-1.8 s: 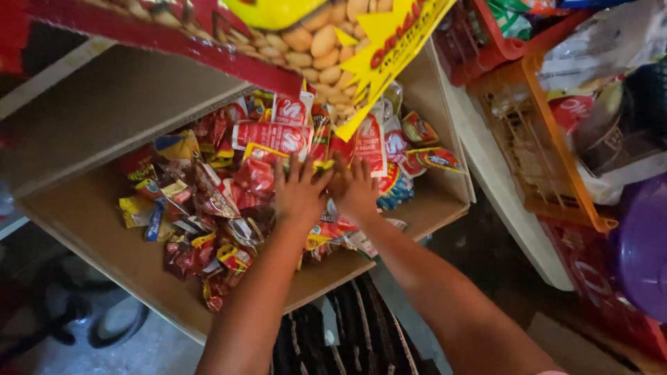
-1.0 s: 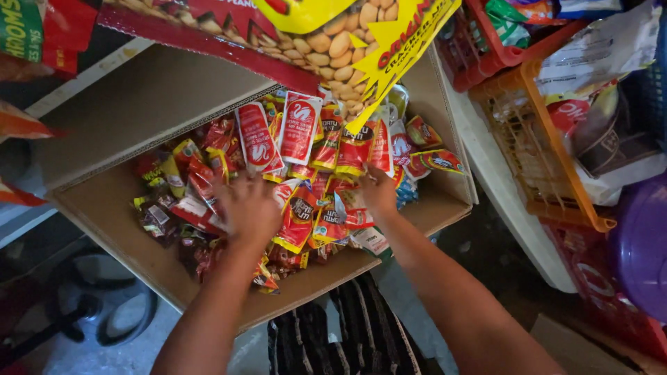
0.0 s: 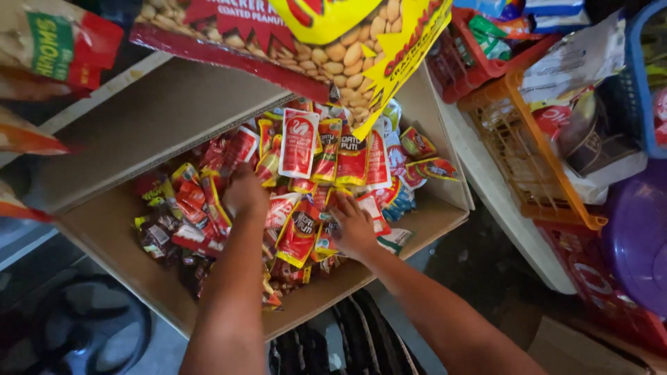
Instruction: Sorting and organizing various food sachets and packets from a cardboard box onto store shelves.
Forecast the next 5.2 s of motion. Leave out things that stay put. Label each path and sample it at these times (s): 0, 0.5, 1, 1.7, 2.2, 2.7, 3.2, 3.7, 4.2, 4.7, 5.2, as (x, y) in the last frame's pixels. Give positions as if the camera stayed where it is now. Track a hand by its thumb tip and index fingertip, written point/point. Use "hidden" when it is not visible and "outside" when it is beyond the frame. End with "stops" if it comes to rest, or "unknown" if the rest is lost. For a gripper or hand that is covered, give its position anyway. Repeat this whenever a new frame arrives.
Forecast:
red and yellow Datu Puti soy sauce pouch: hidden (247, 212) (219, 300) outside hidden hidden hidden hidden hidden hidden hidden
left hand: (259, 185)/(244, 174) (260, 237)/(237, 218) outside/(204, 350) unknown
right hand: (334, 234)/(328, 205) (310, 228)/(303, 221) (218, 256)/(214, 256) outside unknown

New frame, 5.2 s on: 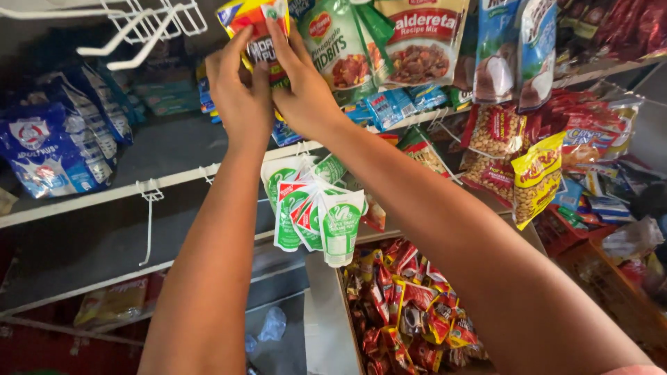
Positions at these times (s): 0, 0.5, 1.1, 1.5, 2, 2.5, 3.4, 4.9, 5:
red and yellow Datu Puti soy sauce pouch: (261, 47) hidden hidden hidden hidden hidden hidden (264, 29) (264, 29)
yellow Mang Tomas sauce pouch: hidden hidden hidden hidden hidden hidden (387, 260) (371, 185) (353, 161)
red and yellow Datu Puti soy sauce pouch: hidden hidden hidden hidden hidden (440, 318) (421, 295) hidden hidden
right hand: (280, 92)/(270, 17) (305, 159)/(297, 118) (443, 280)/(431, 273) (438, 318)/(428, 314) (433, 330)/(423, 334) (437, 298)/(424, 310) (419, 300)/(421, 285) (370, 156)/(363, 162) (353, 124)/(342, 124)

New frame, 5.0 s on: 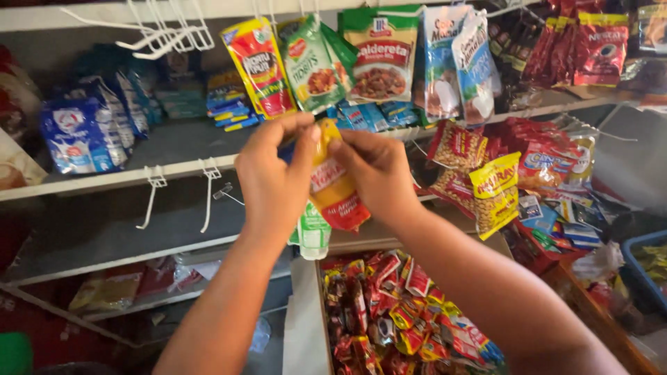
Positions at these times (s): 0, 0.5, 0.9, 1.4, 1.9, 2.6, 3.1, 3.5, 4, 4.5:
yellow Mang Tomas sauce pouch: (331, 177) (284, 72) (279, 70) (286, 74) (282, 79) (259, 72) hidden hidden hidden hidden
left hand: (313, 128)/(308, 119) outside/(256, 2) outside outside/(249, 4) (250, 0)/(257, 7) (259, 68)/(225, 42) unknown
right hand: (334, 146)/(327, 146) (287, 14)/outside outside (277, 1)/(272, 4) (273, 13)/(278, 0) (288, 113)/(279, 56) (287, 129)/(285, 131) unknown

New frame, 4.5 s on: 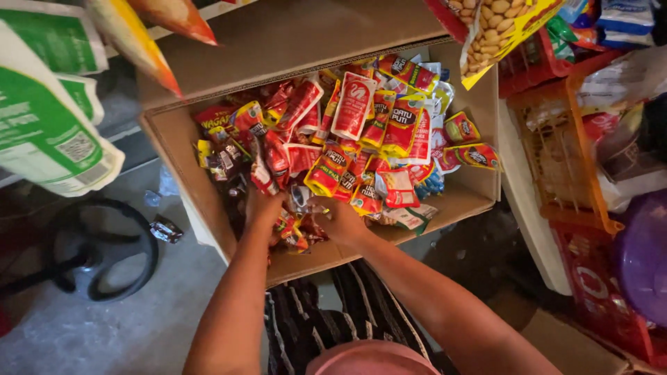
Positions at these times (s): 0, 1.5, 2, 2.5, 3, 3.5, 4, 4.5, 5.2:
yellow Mang Tomas sauce pouch: hidden hidden hidden hidden hidden (214, 243) outside hidden hidden
left hand: (285, 189)/(261, 178) (301, 198)/(293, 189) (239, 177)/(244, 171) (250, 194)/(250, 180) (229, 186)/(229, 186) (211, 227)/(210, 230) outside unknown
right hand: (316, 217)/(309, 202) (313, 217)/(309, 208) (313, 219)/(308, 214) (313, 223)/(307, 217) (313, 230)/(309, 223) (216, 298)/(202, 247) (21, 278)/(15, 257) unknown

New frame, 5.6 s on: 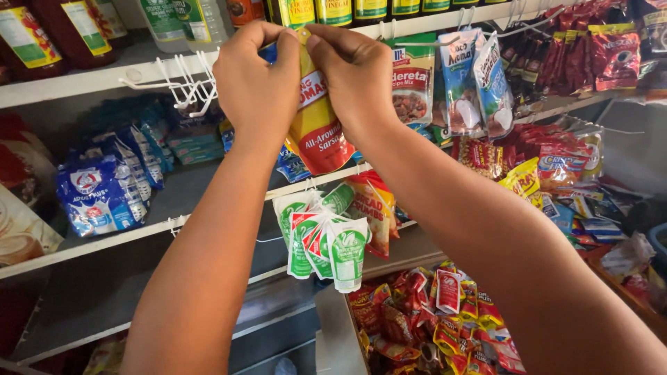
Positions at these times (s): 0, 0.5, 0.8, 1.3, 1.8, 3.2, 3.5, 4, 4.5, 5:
yellow Mang Tomas sauce pouch: (314, 102) (298, 110) (292, 100) (303, 121) hidden hidden hidden hidden (324, 113) (324, 113)
red and yellow Datu Puti soy sauce pouch: hidden hidden hidden hidden hidden (450, 350) (463, 374) (451, 334) (423, 295) (335, 148)
left hand: (289, 31)/(284, 37) (284, 59)/(276, 64) (269, 77)/(260, 66) (279, 123)/(266, 98) (411, 277)/(417, 267) (455, 373)/(447, 359) outside (462, 370)/(429, 343) (409, 254)/(406, 250) (318, 81)/(313, 88)
right hand: (311, 38)/(306, 29) (307, 103)/(303, 65) (300, 119)/(293, 69) (319, 145)/(308, 103) (419, 282)/(407, 259) outside outside (448, 329)/(441, 318) (401, 275)/(396, 280) (330, 96)/(321, 102)

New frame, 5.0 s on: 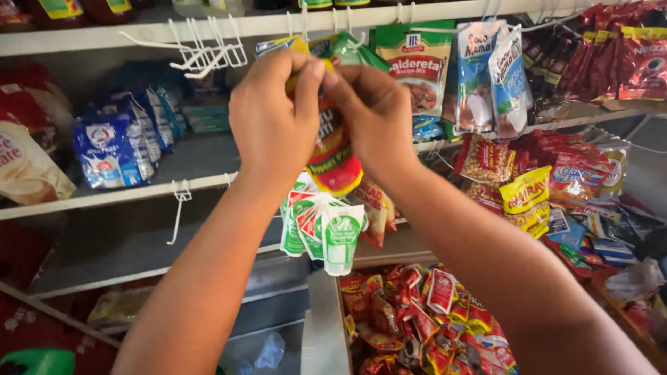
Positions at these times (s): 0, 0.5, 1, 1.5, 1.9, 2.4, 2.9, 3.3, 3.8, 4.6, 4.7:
red and yellow Datu Puti soy sauce pouch: (329, 133) (307, 101) (305, 99) (297, 102) (280, 86) (283, 97) (326, 141) hidden hidden hidden hidden
red and yellow Datu Puti pouch with blue corner: hidden hidden hidden hidden hidden hidden hidden (473, 339) (441, 357) (456, 364) (456, 352)
left hand: (316, 64)/(311, 71) (292, 15)/(289, 22) (289, 13)/(287, 21) (290, 22)/(282, 29) (267, 80)/(265, 65) (265, 105)/(263, 88) (392, 224)/(395, 217) (464, 323)/(464, 316) (440, 368)/(428, 349) (463, 372)/(443, 348) (461, 366)/(445, 348)
right hand: (329, 80)/(322, 85) (310, 29)/(313, 28) (307, 30)/(305, 25) (305, 42)/(308, 33) (290, 112)/(290, 62) (288, 138)/(297, 84) (408, 251)/(405, 227) (474, 324)/(466, 318) outside (467, 352)/(459, 355) (467, 340)/(458, 339)

